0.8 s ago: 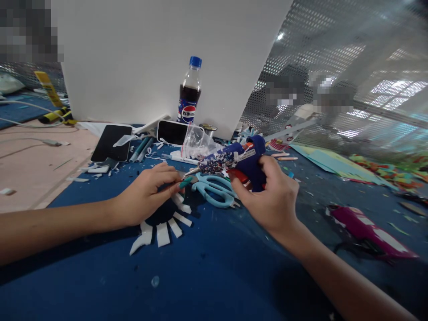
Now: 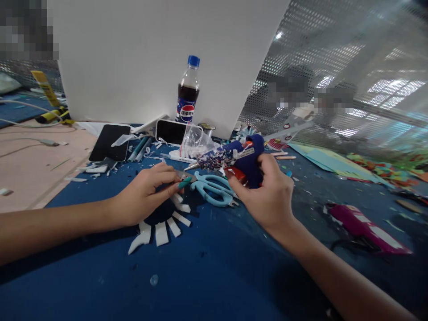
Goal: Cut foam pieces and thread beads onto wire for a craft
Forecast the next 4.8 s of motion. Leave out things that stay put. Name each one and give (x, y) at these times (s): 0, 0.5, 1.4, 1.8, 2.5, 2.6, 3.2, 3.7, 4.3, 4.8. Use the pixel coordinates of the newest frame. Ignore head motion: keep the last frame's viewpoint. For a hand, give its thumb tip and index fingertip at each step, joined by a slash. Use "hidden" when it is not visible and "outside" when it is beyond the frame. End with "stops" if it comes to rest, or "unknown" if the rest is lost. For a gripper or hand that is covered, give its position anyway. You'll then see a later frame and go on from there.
blue hot glue gun: (235, 155) (237, 154) (236, 155) (254, 144) (255, 170) (257, 171) (270, 179) stops
left hand: (180, 183)/(178, 195) (180, 182)/(179, 195) (180, 182)/(177, 197) (180, 181)/(180, 195) (179, 176)/(182, 188) (179, 176)/(182, 187) (182, 184)/(185, 197) (180, 179)/(183, 192) stops
right hand: (232, 173)/(249, 169) (234, 172)/(251, 168) (231, 174)/(250, 170) (238, 162)/(258, 159) (247, 170)/(260, 175) (246, 163)/(257, 165) (191, 191)/(186, 181) (230, 173)/(235, 160) (257, 170)/(262, 156) (186, 165)/(182, 162)

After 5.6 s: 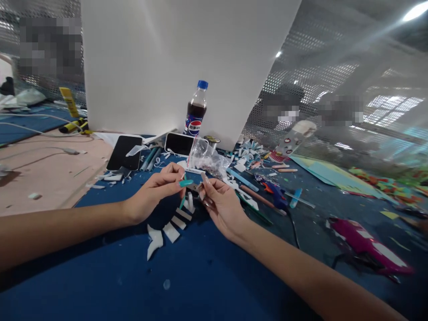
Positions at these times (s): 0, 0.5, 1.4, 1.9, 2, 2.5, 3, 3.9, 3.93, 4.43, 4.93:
left hand: (184, 181)/(181, 200) (188, 200)/(179, 215) (181, 214)/(166, 214) (181, 213)/(166, 211) (180, 213)/(165, 211) (181, 211)/(167, 213) (184, 210)/(170, 215) stops
right hand: (203, 179)/(204, 188) (202, 183)/(205, 181) (192, 197)/(193, 182) (191, 198)/(191, 182) (191, 199)/(191, 182) (192, 198)/(194, 182) (196, 193)/(197, 181) (196, 195)/(197, 181) stops

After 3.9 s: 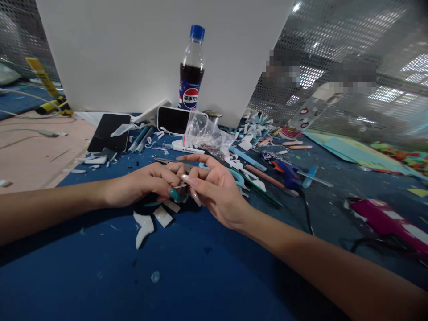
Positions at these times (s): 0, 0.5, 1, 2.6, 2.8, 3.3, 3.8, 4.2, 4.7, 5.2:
right hand: (187, 176)/(190, 160) (187, 179)/(191, 159) (188, 178)/(190, 161) (188, 176)/(192, 163) (188, 177)/(191, 163) (188, 177)/(191, 164) (188, 176)/(191, 164) (186, 179)/(189, 166) stops

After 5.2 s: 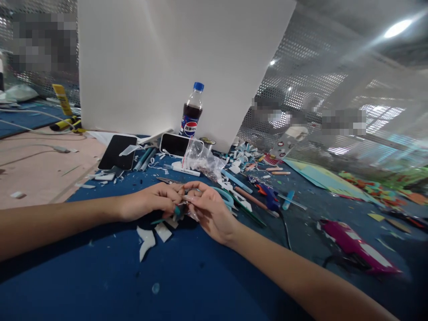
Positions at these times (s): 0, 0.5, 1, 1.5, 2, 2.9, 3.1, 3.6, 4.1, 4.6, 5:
right hand: (189, 198)/(189, 189) (188, 197)/(188, 189) (189, 196)/(189, 189) (190, 197)/(189, 190) (190, 197)/(188, 190) (189, 197)/(189, 190) (198, 193)/(190, 189) (197, 191)/(190, 187) (189, 191)/(190, 188) stops

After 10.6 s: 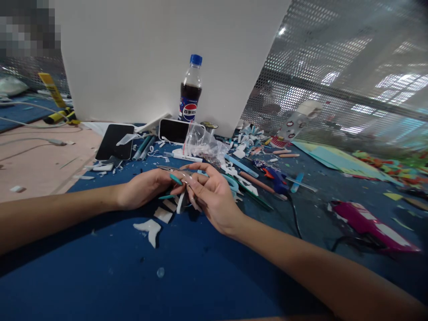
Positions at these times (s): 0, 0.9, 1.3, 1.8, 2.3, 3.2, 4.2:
left hand: (179, 183)/(172, 193) (181, 184)/(174, 196) (180, 184)/(173, 195) (181, 185)/(172, 196) (179, 179)/(172, 194) (184, 175)/(180, 193) (188, 176)/(196, 195)

